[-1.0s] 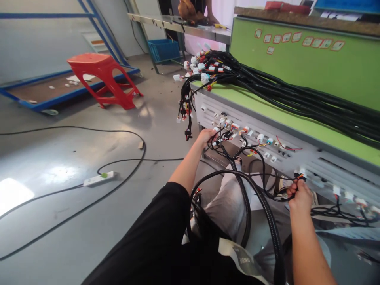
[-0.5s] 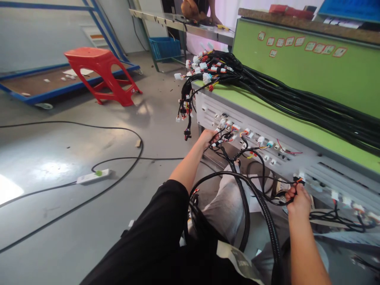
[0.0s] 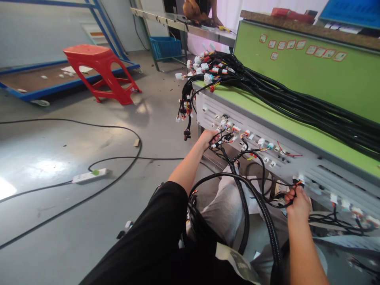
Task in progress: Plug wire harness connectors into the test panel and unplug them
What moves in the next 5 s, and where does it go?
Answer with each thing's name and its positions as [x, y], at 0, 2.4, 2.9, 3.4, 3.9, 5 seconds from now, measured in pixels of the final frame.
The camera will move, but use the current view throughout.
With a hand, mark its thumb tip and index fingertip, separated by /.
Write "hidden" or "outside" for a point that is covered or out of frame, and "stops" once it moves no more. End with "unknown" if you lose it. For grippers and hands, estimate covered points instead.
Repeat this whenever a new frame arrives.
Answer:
black wire harness with connectors: [260, 203] [249, 220] [246, 224] [242, 222] [245, 225] [239, 224]

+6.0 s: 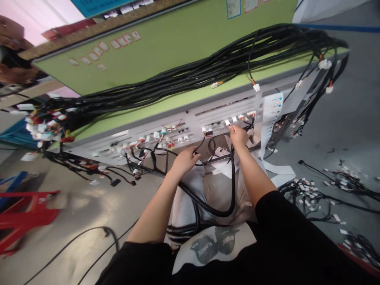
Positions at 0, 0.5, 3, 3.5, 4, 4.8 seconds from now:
black wire harness with connectors: [201, 203] [203, 201] [215, 199] [213, 198] [215, 197] [219, 200]
left hand: [199, 154]/[198, 147] [196, 161]/[195, 152] [215, 137]/[210, 142] [216, 146]/[214, 142] unknown
right hand: [230, 127]/[231, 130] [234, 125]/[234, 125] [234, 120]/[232, 123] stops

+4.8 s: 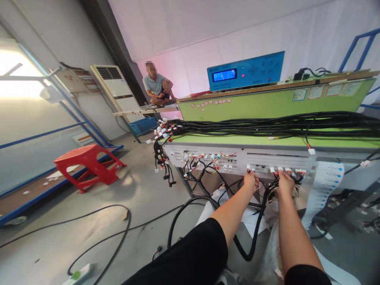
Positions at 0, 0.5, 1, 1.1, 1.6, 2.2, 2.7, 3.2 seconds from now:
black wire harness with connectors: [240, 248] [244, 254] [240, 250] [242, 252] [239, 246] [239, 245] [240, 246] [244, 254]

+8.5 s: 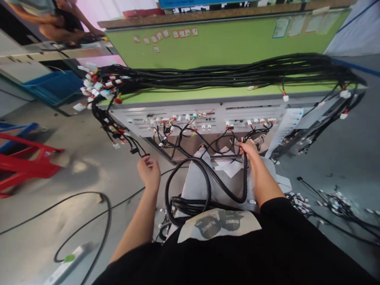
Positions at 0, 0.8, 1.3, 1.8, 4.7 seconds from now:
black wire harness with connectors: [218, 180] [232, 180] [232, 182] [233, 183] [235, 180]
left hand: [155, 162]/[149, 157] [179, 174]/[180, 172] unknown
right hand: [235, 141]/[240, 144] [261, 161]/[261, 155] unknown

